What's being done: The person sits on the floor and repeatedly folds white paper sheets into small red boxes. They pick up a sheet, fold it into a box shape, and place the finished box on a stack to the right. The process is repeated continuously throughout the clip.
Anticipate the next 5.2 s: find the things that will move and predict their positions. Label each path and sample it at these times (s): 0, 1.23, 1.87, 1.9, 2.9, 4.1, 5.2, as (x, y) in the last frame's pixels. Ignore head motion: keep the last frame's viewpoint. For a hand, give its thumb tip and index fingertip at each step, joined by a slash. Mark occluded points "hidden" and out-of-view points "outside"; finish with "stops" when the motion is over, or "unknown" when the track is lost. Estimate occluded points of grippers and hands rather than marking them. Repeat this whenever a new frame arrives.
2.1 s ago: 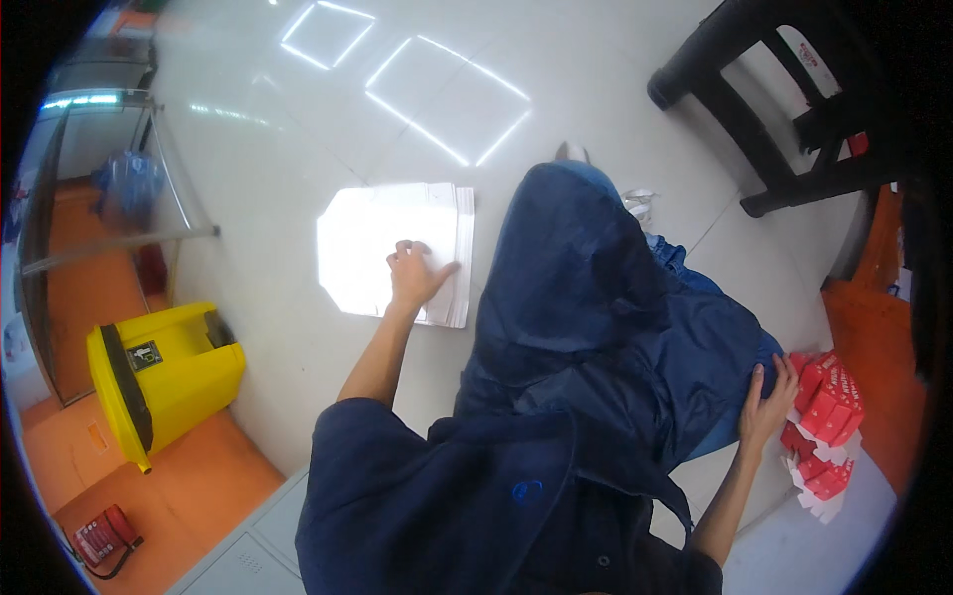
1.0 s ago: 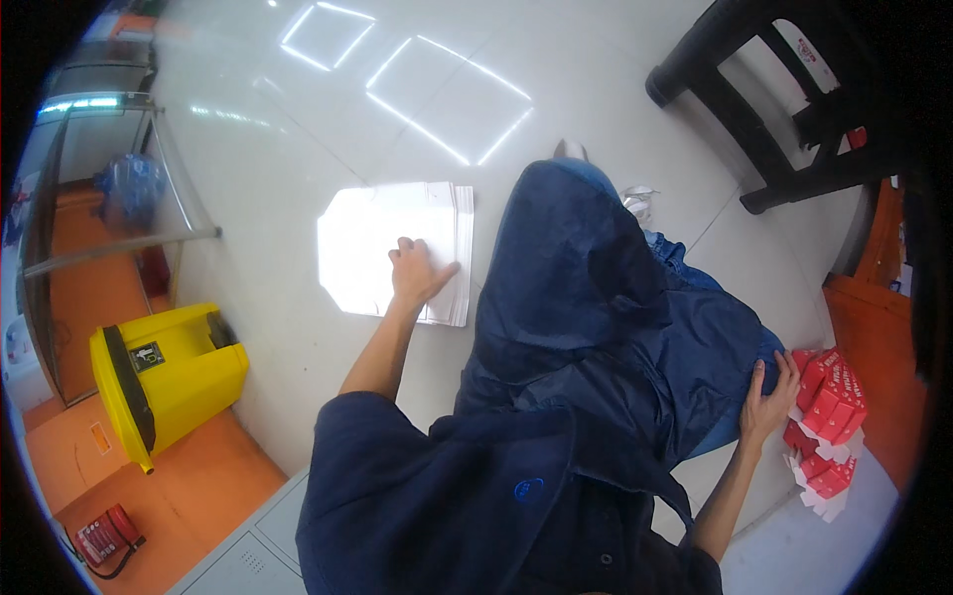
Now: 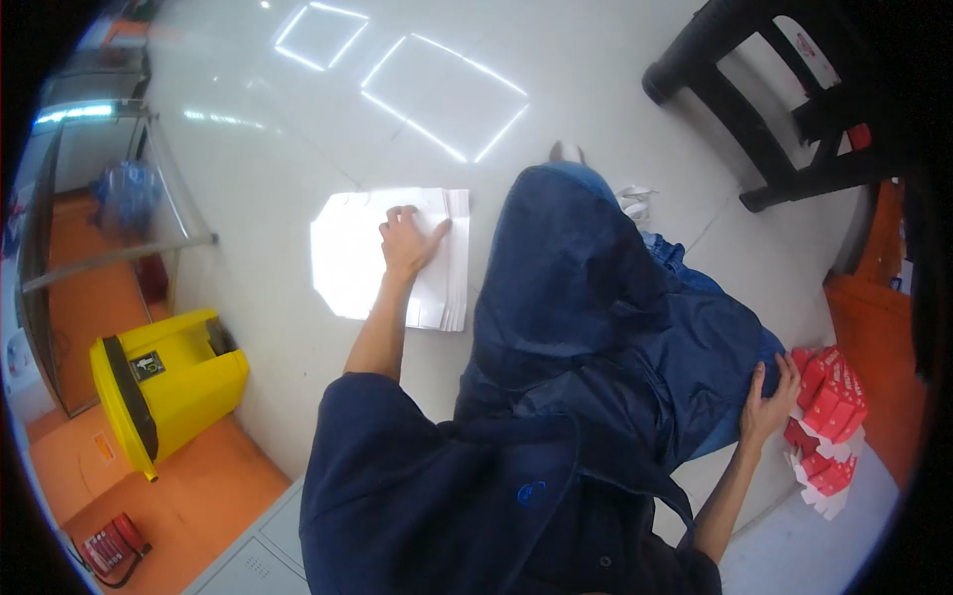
red and white paper box: (378, 251) (511, 296) (600, 262) (620, 265) (650, 295) (670, 329) (732, 331)
left hand: (448, 229)/(410, 211) (511, 239)/(514, 205) (575, 338)/(572, 328) (579, 325)/(573, 318) (621, 376)/(625, 362) (623, 380)/(647, 370) (631, 361)/(667, 358)
right hand: (763, 365)/(779, 356) (596, 368)/(606, 274) (715, 352)/(708, 321) (716, 376)/(711, 343) (690, 405)/(719, 398) (689, 398)/(697, 381) (714, 408)/(726, 407)

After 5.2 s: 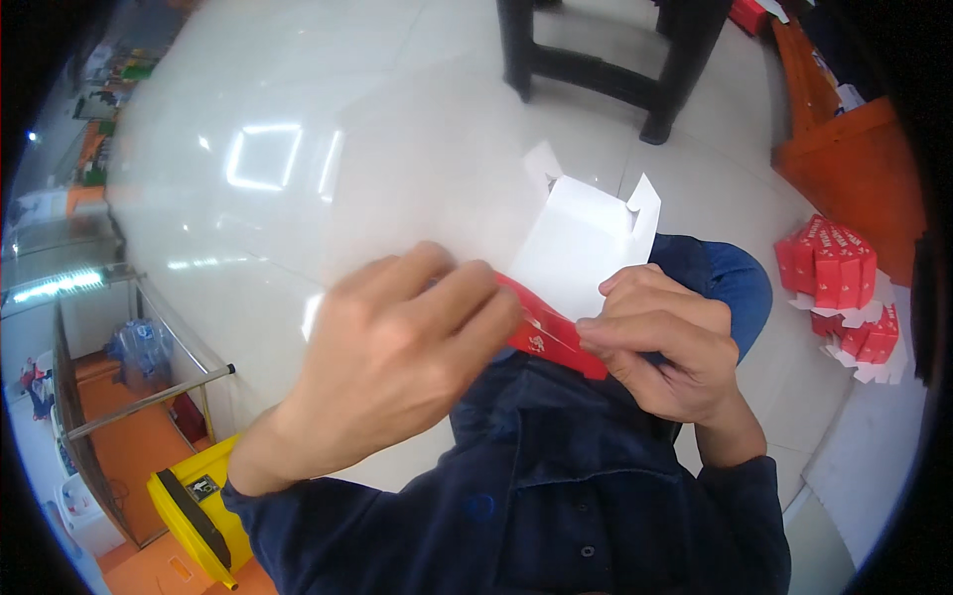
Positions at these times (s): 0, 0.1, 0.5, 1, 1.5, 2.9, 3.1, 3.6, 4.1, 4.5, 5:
red and white paper box: (551, 260) (567, 267) (575, 231) (623, 258) (616, 294) (613, 292) (600, 279) (629, 243) (752, 214) (781, 371) (793, 334)
left hand: (464, 327)/(486, 312) (482, 349)/(513, 324) (525, 326)/(569, 244) (518, 334)/(496, 263) (561, 355)/(568, 335) (560, 318)/(557, 311) (541, 293)/(534, 294) (595, 302)/(590, 301) (676, 294)/(696, 272) (576, 224)/(585, 163) (348, 253)/(318, 236)
right hand: (600, 338)/(588, 329) (601, 333)/(591, 326) (605, 327)/(608, 277) (700, 318)/(695, 272) (624, 386)/(622, 378) (610, 309)/(623, 273) (662, 317)/(674, 273) (622, 314)/(641, 286) (674, 310)/(709, 288) (732, 416)/(756, 415) (758, 359)/(785, 363)

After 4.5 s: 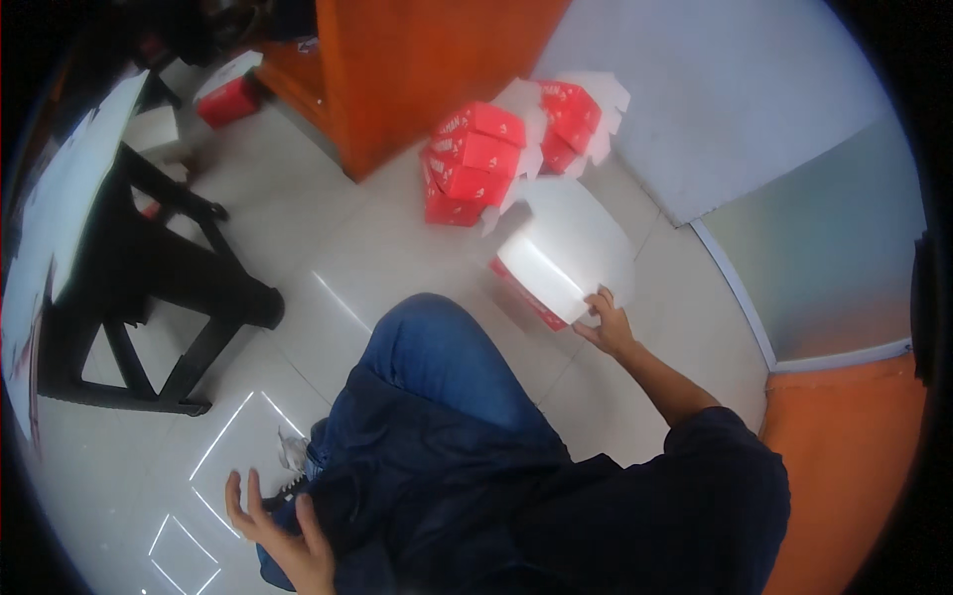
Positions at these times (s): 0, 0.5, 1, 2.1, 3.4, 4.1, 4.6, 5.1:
red and white paper box: (554, 256) (530, 216) (552, 242) (535, 235) stops
red and white paper box: outside outside outside outside (324, 562) (335, 559) (320, 528) (353, 444)
left hand: (296, 501)/(248, 474) outside (434, 574)/(404, 592) outside outside outside (352, 585)/(289, 568) (327, 561)/(245, 543)
right hand: (574, 327)/(585, 301) (537, 266)/(555, 235) (515, 271)/(525, 245) (368, 594)/outside (365, 573)/(341, 588) (368, 582)/outside outside/(293, 560) (416, 490)/(391, 483)

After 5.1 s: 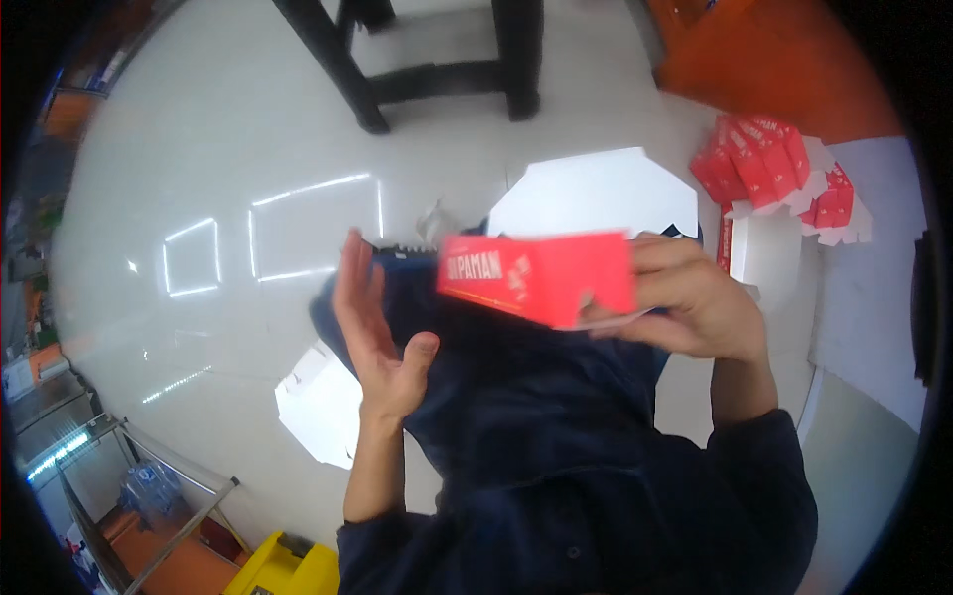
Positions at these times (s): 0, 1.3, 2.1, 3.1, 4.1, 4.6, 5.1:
red and white paper box: (566, 250) (532, 319) (502, 305) (769, 252) (760, 254) (777, 238) (770, 250)
red and white paper box: (319, 406) (319, 406) (319, 406) (319, 406) (319, 406) (319, 406) (265, 445)
left hand: (442, 330)/(345, 247) (508, 360)/(515, 342) (462, 334)/(452, 343) (550, 310)/(510, 224) (400, 397)/(372, 394) (407, 380)/(369, 391) (371, 339)/(339, 351)
right hand: (606, 334)/(594, 308) (546, 360)/(518, 320) (549, 311)/(547, 289) (717, 332)/(753, 329) (712, 267)/(714, 258) (736, 247)/(737, 235) (730, 251)/(730, 238)

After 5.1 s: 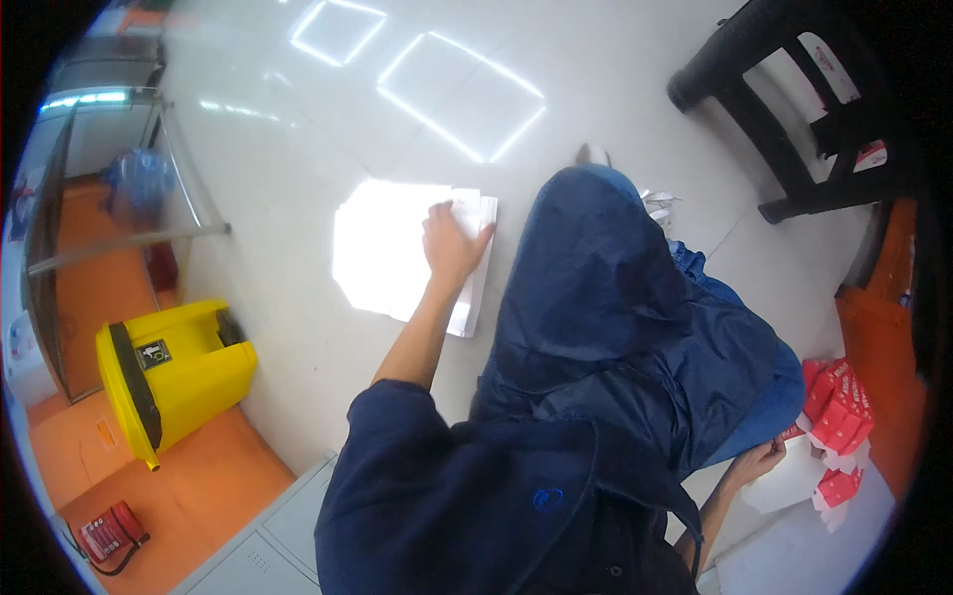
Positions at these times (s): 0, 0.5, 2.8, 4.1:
red and white paper box: (399, 250) (398, 249) (806, 354) (858, 386)
left hand: (491, 226)/(450, 208) (461, 200)/(445, 192) (644, 355)/(655, 350) (656, 360)/(696, 350)
right hand: (770, 443)/(776, 435) (770, 444)/(773, 439) (694, 384)/(703, 357) (707, 381)/(712, 360)

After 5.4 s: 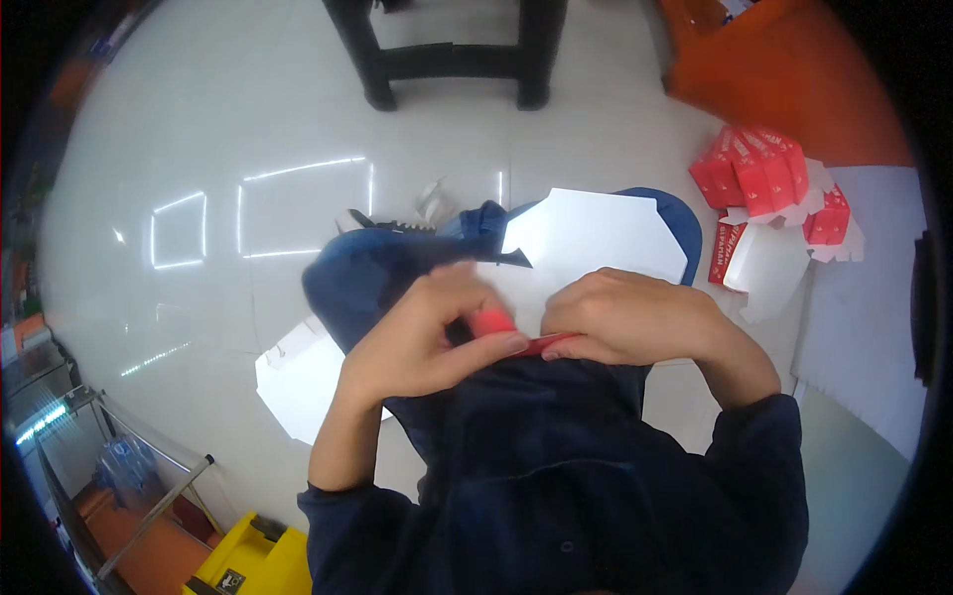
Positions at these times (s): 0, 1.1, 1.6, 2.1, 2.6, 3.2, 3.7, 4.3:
red and white paper box: (536, 283) (526, 295) (492, 288) (498, 292) (499, 275) (771, 314) (760, 261) (772, 269)
left hand: (505, 358)/(502, 334) (501, 330)/(500, 321) (441, 303)/(429, 308) (468, 310)/(454, 314) (478, 319)/(462, 323) (506, 266)/(493, 197) (316, 371)/(296, 361) (380, 387)/(374, 393)
right hand: (554, 361)/(559, 346) (536, 312)/(518, 280) (534, 291)/(539, 249) (533, 300)/(537, 263) (524, 302)/(523, 273) (722, 349)/(742, 348) (724, 309)/(742, 301) (722, 221)/(730, 210)

